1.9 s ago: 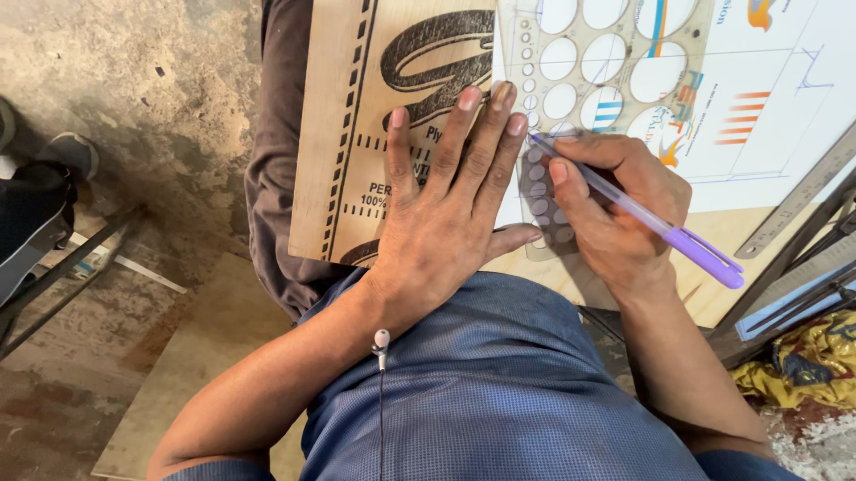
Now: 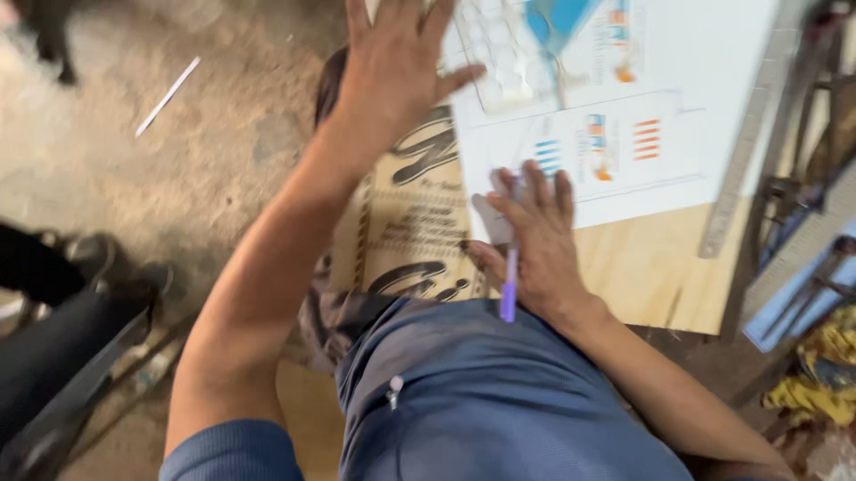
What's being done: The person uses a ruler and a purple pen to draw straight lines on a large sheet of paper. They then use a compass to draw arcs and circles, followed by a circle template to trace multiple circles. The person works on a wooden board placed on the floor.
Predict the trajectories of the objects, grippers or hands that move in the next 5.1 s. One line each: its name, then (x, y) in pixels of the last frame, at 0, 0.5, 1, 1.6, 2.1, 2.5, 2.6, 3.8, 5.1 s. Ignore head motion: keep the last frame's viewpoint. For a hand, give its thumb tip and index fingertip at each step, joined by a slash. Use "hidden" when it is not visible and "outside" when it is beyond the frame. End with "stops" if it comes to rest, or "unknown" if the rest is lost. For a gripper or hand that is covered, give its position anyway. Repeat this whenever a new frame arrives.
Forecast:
purple pen: (511, 254) (619, 141) (605, 81) (519, 130) (415, 177) (429, 172) (429, 173) (402, 136) (382, 106)
clear plastic circle template: (515, 40) (390, 112) (368, 104) (357, 114) (363, 115) (364, 117) (365, 117) (355, 106) (283, 72)
large printed paper sheet: (615, 94) (462, 160) (450, 141) (401, 105) (394, 101) (393, 99) (393, 99) (393, 99) (348, 99)
plywood board: (548, 154) (548, 154) (548, 154) (548, 154) (548, 154) (548, 154) (548, 154) (548, 154) (353, 186)
left hand: (470, 76)/outside (377, 140)/(324, 69) (368, 144)/(316, 82) (343, 233)/(314, 135) (339, 230)/(302, 128) (336, 227)/(302, 127) (335, 227)/(302, 127) (338, 228)/(298, 126) (302, 186)/(248, 90)
right hand: (482, 239)/(497, 192) (593, 122)/(612, 89) (593, 50)/(595, 44) (443, 104)/(450, 63) (385, 166)/(403, 124) (398, 153)/(423, 119) (399, 154)/(423, 121) (342, 140)/(349, 136) (338, 92)/(355, 72)

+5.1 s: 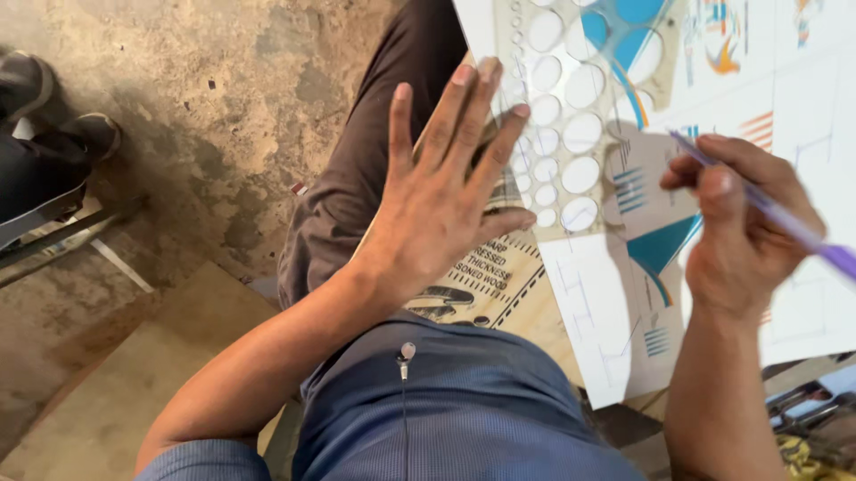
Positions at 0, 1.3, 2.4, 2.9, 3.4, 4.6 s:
purple pen: (765, 203) (688, 145) (674, 151) (654, 179) (647, 168) (700, 196)
clear plastic circle template: (578, 107) (575, 62) (586, 55) (594, 50) (591, 49) (611, 56)
large printed paper sheet: (695, 174) (685, 137) (685, 137) (685, 137) (685, 137) (703, 114)
plywood board: (588, 240) (585, 215) stops
left hand: (532, 228)/(523, 114) (530, 198)/(497, 69) (534, 198)/(497, 68) (537, 196)/(509, 62) (535, 199)/(507, 63) (538, 204)/(526, 73)
right hand: (706, 170)/(704, 144) (624, 114)/(690, 72) (618, 116)/(654, 83) (604, 148)/(595, 109) (555, 129)/(568, 124) (658, 159)/(712, 133)

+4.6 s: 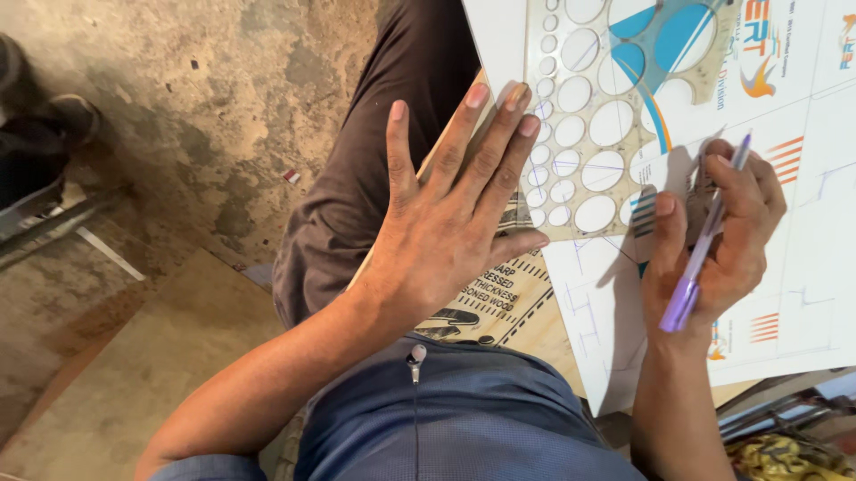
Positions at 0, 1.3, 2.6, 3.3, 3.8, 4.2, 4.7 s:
purple pen: (706, 230) (741, 288) (831, 231) (825, 144) (828, 195) (783, 223) (767, 237)
clear plastic circle template: (609, 100) (605, 112) (530, 133) (535, 147) (556, 139) (552, 131) (615, 192)
large printed paper sheet: (709, 167) (721, 156) (681, 192) (689, 92) (727, 135) (689, 164) (651, 161)
left hand: (546, 243)/(525, 120) (553, 253)/(534, 125) (523, 261)/(508, 190) (518, 276)/(504, 202) (531, 301)/(523, 217) (527, 264)/(524, 178) (552, 318)/(575, 247)
right hand: (662, 193)/(713, 167) (674, 220)/(676, 176) outside (811, 147)/(837, 135) (849, 175)/outside (790, 197)/(811, 180) (760, 191)/(800, 180)

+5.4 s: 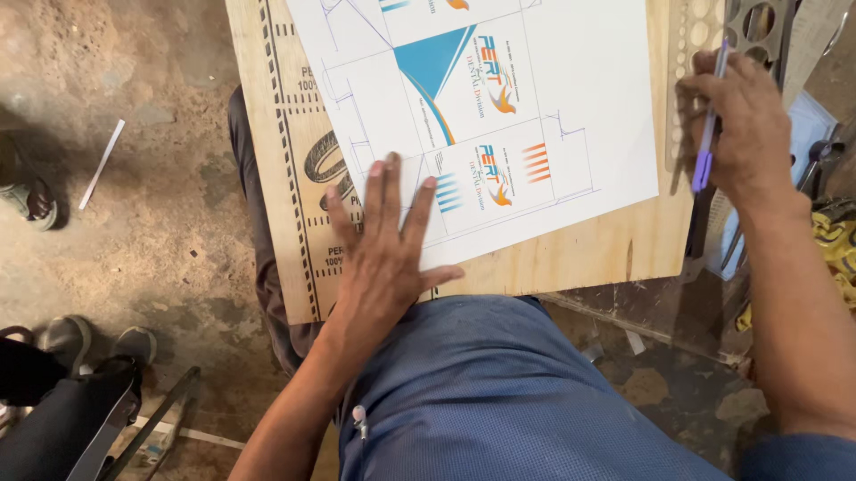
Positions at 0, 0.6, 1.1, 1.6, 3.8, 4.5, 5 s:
purple pen: (710, 118) (821, 229) stops
clear plastic circle template: (695, 67) (813, 119) stops
large printed paper sheet: (481, 80) (522, 26) (511, 24) (516, 114) outside stops
white QR code card: hidden hidden hidden hidden hidden (736, 231) (733, 204)
long steel ruler: (809, 47) outside outside stops
left hand: (461, 282)/(419, 181) (365, 125)/(361, 115) (339, 74)/(268, 1) (349, 46)/outside (640, 143)/(643, 105) (627, 198)/(646, 171) (624, 195)/(638, 163)
right hand: (696, 108)/(695, 94) (852, 173)/(835, 151) (815, 218)/(825, 202) outside outside (792, 317)/outside (764, 269)/(751, 235)

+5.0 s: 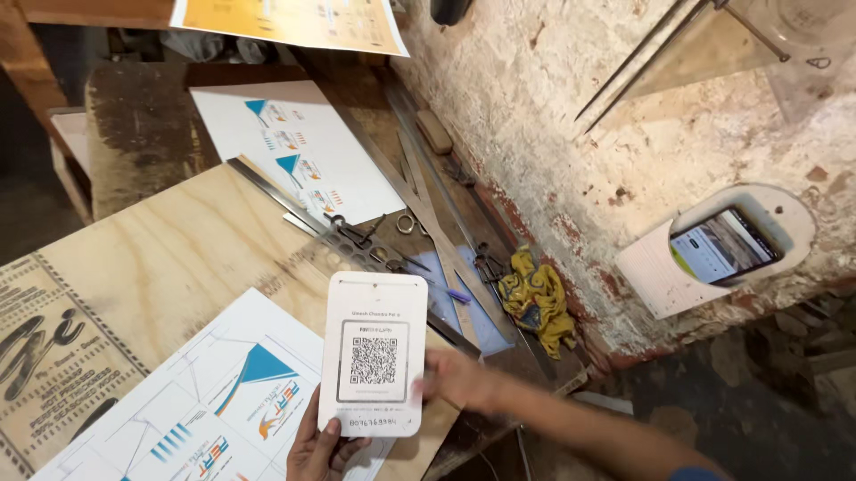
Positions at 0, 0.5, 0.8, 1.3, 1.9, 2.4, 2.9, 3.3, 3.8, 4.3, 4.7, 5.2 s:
large printed paper sheet: (221, 414) (221, 414) (221, 414) (221, 414) (221, 414) (221, 414) (221, 414) (221, 414) (221, 414) (221, 414) outside outside
white QR code card: (374, 355) (419, 228) (487, 155) (490, 163) (462, 177) outside outside (495, 116) hidden hidden hidden hidden
long steel ruler: (448, 254) (448, 254) (448, 254) (448, 254) (448, 254) (448, 254) (448, 254) (448, 254) (448, 254) (448, 254) (448, 254) (469, 282)
left hand: (334, 421)/(325, 389) (350, 428)/(341, 399) (364, 426)/(360, 403) (367, 421)/(368, 406) (387, 417)/(385, 402) (379, 407)/(379, 395) (359, 412)/(362, 402) (366, 435)/(370, 425) (375, 438)/(378, 427) (372, 430)/(375, 418) (404, 420)/(388, 387) (418, 432)/(390, 385)
right hand: (411, 376)/(395, 361) (436, 259)/(434, 254) (486, 188)/(483, 183) (487, 188)/(484, 185) (474, 211)/(471, 198) outside outside (515, 128)/(522, 112) unknown

